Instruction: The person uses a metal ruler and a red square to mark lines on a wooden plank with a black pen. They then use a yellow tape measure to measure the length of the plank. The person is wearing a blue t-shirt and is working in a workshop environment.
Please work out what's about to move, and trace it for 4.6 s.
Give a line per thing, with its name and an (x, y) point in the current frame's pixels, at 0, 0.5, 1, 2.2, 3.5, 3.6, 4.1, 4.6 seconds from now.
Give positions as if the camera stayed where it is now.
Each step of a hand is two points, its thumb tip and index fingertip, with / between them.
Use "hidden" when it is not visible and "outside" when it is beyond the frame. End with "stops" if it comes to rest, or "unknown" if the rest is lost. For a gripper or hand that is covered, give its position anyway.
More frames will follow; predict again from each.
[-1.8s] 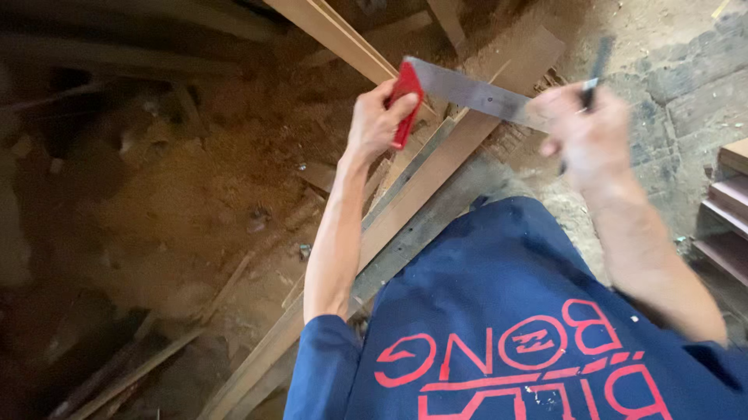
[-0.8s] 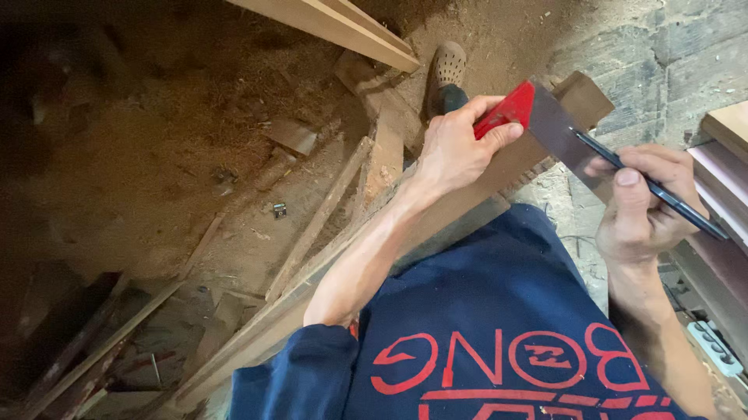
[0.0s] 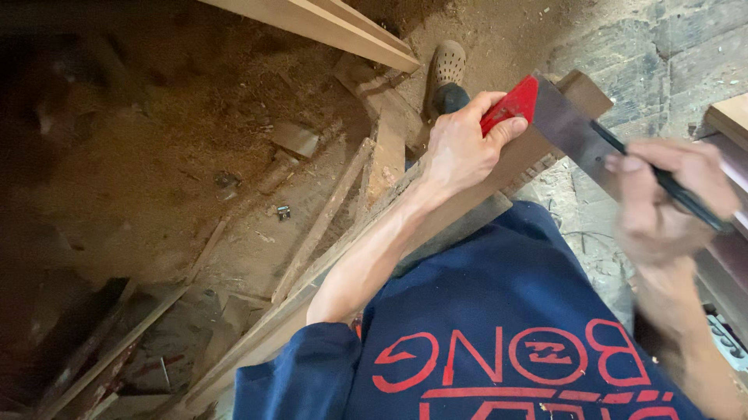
metal try square with red handle: (553, 117) (498, 149) (515, 147) (517, 145) (400, 246) (405, 242) (424, 220) (432, 215)
black pen: (660, 176) (650, 179) (577, 199) (576, 185) (443, 286) (450, 288) (461, 276) (468, 267)
left hand: (524, 121)/(507, 98) (464, 152)/(454, 127) (489, 155)/(477, 131) (488, 153)/(476, 132) (379, 247)/(378, 224) (383, 243)/(381, 221) (403, 224)/(399, 200) (409, 219)/(406, 197)
right hand: (643, 157)/(641, 158) (634, 165)/(631, 159) (560, 181)/(563, 179) (559, 175)/(563, 171) (436, 279)/(437, 276) (445, 284)/(447, 280) (453, 269)/(458, 268) (463, 263)/(467, 260)

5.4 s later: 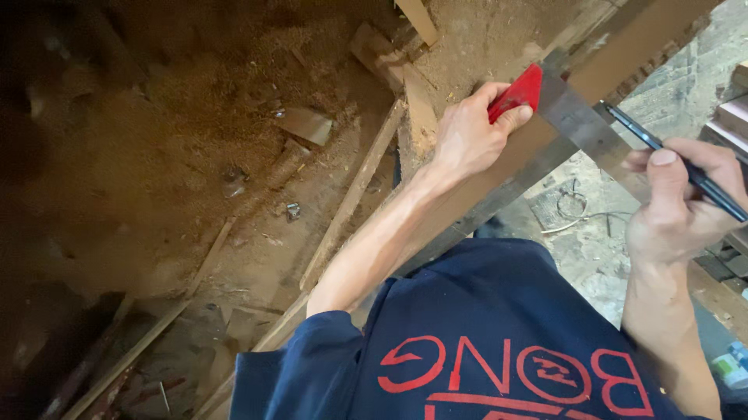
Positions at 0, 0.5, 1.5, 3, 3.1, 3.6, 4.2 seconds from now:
metal try square with red handle: (563, 107) (559, 99) (417, 248) (326, 316) (324, 315) (313, 310) (326, 320)
black pen: (676, 161) (635, 129) (509, 262) (372, 344) (375, 345) (373, 346) (353, 348)
left hand: (528, 110)/(513, 91) (526, 108)/(511, 88) (390, 264)/(378, 246) (308, 318)/(305, 301) (306, 316)/(304, 299) (295, 310)/(293, 293) (309, 319)/(307, 302)
right hand: (663, 157)/(663, 158) (625, 123)/(628, 121) (502, 258)/(490, 248) (369, 347)/(371, 337) (373, 347)/(374, 337) (368, 349)/(374, 338) (345, 353)/(352, 339)

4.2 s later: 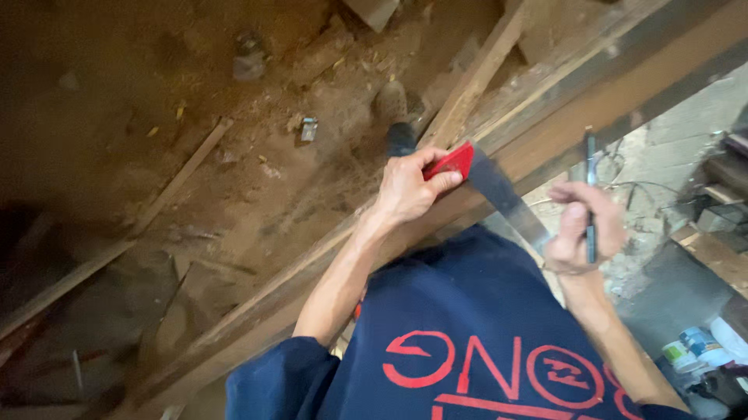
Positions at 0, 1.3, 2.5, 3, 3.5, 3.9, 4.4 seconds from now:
metal try square with red handle: (489, 180) (453, 210) (446, 203) (449, 205) (477, 186) (476, 183) (453, 210)
black pen: (590, 196) (515, 251) (492, 245) (526, 259) (531, 246) (519, 220) (544, 252)
left hand: (459, 178)/(450, 157) (426, 207)/(417, 183) (423, 205)/(414, 187) (423, 204)/(414, 185) (450, 185)/(438, 165) (449, 184)/(437, 162) (421, 208)/(412, 183)
right hand: (580, 202)/(577, 187) (506, 245)/(504, 232) (484, 237)/(485, 227) (513, 244)/(506, 239) (524, 235)/(519, 228) (513, 215)/(509, 205) (536, 249)/(531, 237)

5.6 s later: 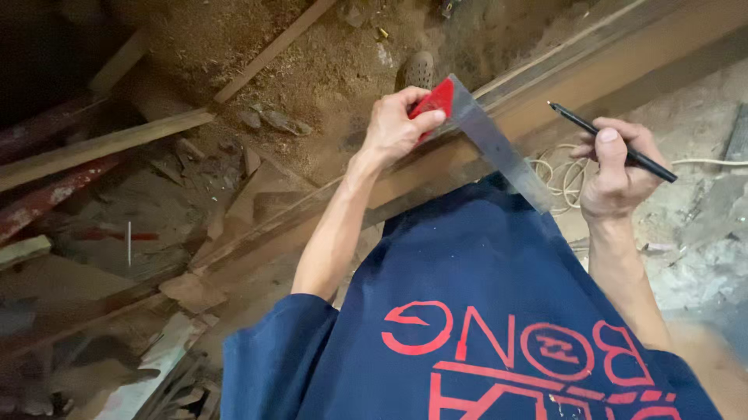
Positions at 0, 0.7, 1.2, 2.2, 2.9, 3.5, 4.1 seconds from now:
metal try square with red handle: (476, 123) (467, 121) (472, 122) (409, 187) (369, 187) (399, 181) (400, 182)
black pen: (612, 142) (571, 166) (568, 152) (501, 215) (422, 216) (425, 219) (419, 213)
left hand: (443, 117)/(435, 100) (438, 116)/(435, 100) (443, 116)/(441, 99) (381, 189)/(375, 172) (346, 183)/(346, 168) (381, 177)/(382, 160) (379, 178)/(378, 160)
right hand: (614, 132)/(600, 131) (568, 158)/(564, 157) (563, 137)/(562, 142) (491, 209)/(494, 206) (414, 208)/(419, 206) (418, 213)/(424, 211) (412, 208)/(419, 203)

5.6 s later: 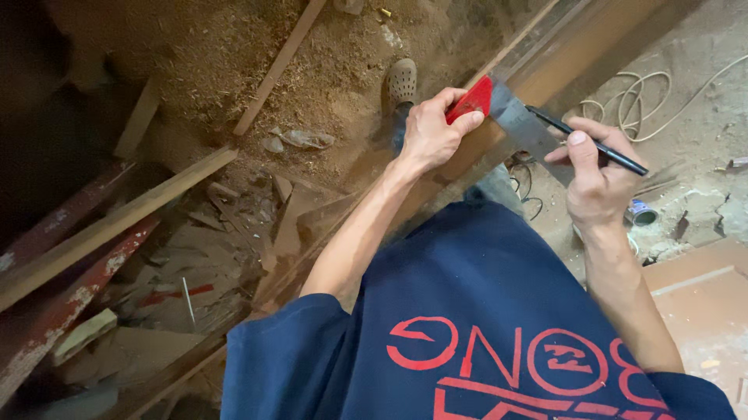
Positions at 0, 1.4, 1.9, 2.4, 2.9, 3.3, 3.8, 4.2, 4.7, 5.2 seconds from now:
metal try square with red handle: (514, 118) (483, 90) (363, 286) (295, 267) (313, 272) (306, 282) (305, 290) (301, 292) (299, 295) (306, 287)
black pen: (587, 140) (635, 143) (450, 269) (285, 236) (295, 234) (291, 243) (284, 250) (284, 248) (277, 256) (233, 282)
left hand: (481, 116)/(470, 95) (447, 117)/(437, 105) (429, 292)/(409, 281) (338, 284)/(324, 288) (326, 223)/(293, 259) (318, 229)/(286, 273) (305, 243)/(279, 280) (291, 263)/(278, 286) (287, 269)/(278, 286) (292, 249)/(284, 271)
right hand: (579, 132)/(571, 127) (621, 116)/(598, 121) (429, 270)/(453, 272) (308, 238)/(309, 240) (302, 238)/(308, 230) (303, 250)/(304, 246) (298, 259)/(293, 254) (298, 257)/(294, 253) (292, 265)/(286, 260) (237, 291)/(252, 280)

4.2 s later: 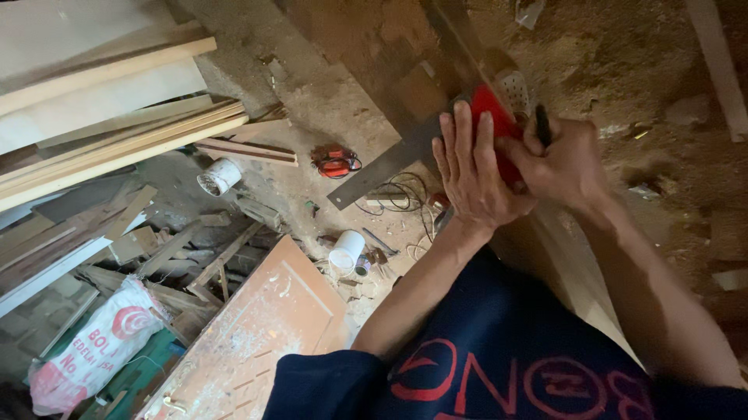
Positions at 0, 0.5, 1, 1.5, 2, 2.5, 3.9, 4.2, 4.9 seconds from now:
metal try square with red handle: (437, 132) (432, 129) (434, 130) (433, 129) (432, 129) (603, 32) (653, 98) (516, 109) (459, 155)
black pen: (543, 128) (546, 125) (571, 56) (514, 35) (542, 9) (747, 86) (708, 188) (625, 130) (551, 145)
left hand: (528, 158)/(480, 114) (524, 154)/(479, 112) (552, 163)/(491, 108) (549, 166)/(485, 113) (546, 168)/(486, 115) (531, 178)/(432, 151) (501, 172)/(435, 150) (517, 168)/(441, 147) (567, 186)/(507, 142)
right hand: (510, 141)/(540, 162) (507, 139)/(542, 156) (546, 64)/(542, 92) (491, 45)/(502, 55) (515, 30)/(535, 58) (674, 106)/(691, 130) (683, 178)/(702, 196) (590, 149)/(602, 159) (540, 156)/(561, 173)

